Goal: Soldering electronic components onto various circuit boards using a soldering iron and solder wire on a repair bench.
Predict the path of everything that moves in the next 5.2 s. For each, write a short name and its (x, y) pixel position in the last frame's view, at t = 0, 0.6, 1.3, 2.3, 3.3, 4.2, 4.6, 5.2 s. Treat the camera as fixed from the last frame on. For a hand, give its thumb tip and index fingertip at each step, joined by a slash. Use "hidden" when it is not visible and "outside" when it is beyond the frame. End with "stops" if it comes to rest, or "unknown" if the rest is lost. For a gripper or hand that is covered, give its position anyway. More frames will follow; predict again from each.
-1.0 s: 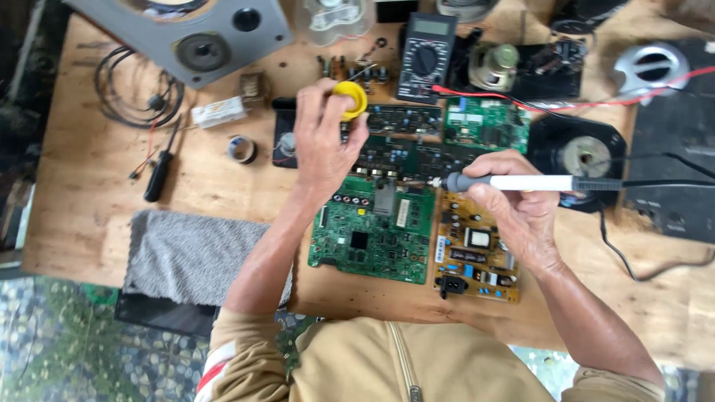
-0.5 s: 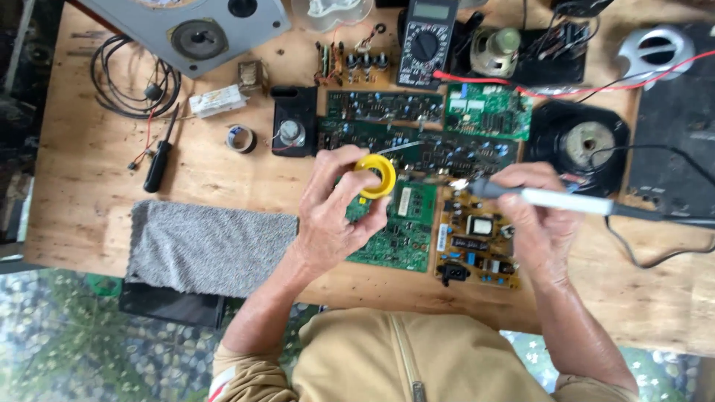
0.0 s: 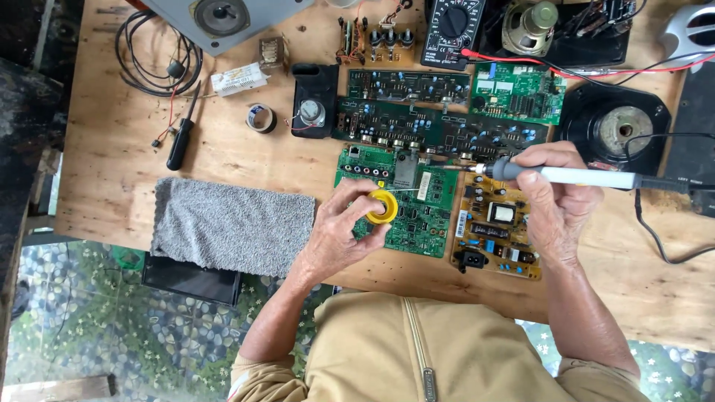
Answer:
yellow solder wire spool: (381, 207) (389, 209) (409, 213) (444, 230) (438, 215) stops
white and grey soldering iron: (550, 175) (546, 180) (617, 180) (550, 178) (559, 177) (550, 176) stops
left hand: (385, 221)/(380, 209) (390, 222)/(387, 215) (412, 229)/(408, 213) (443, 242)/(444, 232) (437, 220)/(439, 218) stops
right hand: (528, 170)/(525, 161) (515, 172)/(512, 169) (589, 170)/(584, 170) (509, 183)/(509, 185) (518, 172)/(518, 177) (511, 171)/(510, 176) stops

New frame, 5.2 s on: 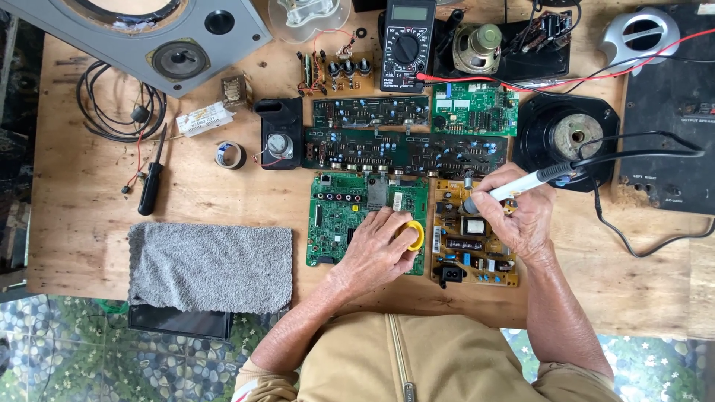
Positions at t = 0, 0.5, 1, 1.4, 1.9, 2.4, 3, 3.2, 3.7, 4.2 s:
yellow solder wire spool: (411, 236) (406, 235) (412, 236) (381, 237) (343, 207) (380, 212) (383, 211) (371, 206) (374, 197) (376, 196)
white and grey soldering iron: (511, 190) (519, 192) (518, 194) (521, 192) (486, 204) (456, 221) (453, 243) (492, 225) (456, 213) (429, 202)
left hand: (411, 242)/(413, 238) (405, 244)/(407, 240) (412, 246)/(411, 241) (380, 247)/(380, 242) (350, 217)/(344, 212) (388, 223)/(380, 219) (392, 225)/(383, 212) (377, 221)/(370, 212) (382, 207)/(373, 203) (384, 208)/(375, 200)
right hand: (474, 187)/(475, 191) (481, 188)/(480, 190) (478, 190)/(481, 193) (481, 189)/(481, 193) (460, 202)/(456, 189) (425, 206)/(421, 187) (421, 226)/(416, 215) (465, 211)/(459, 193) (428, 203)/(427, 194) (417, 205)/(412, 199)

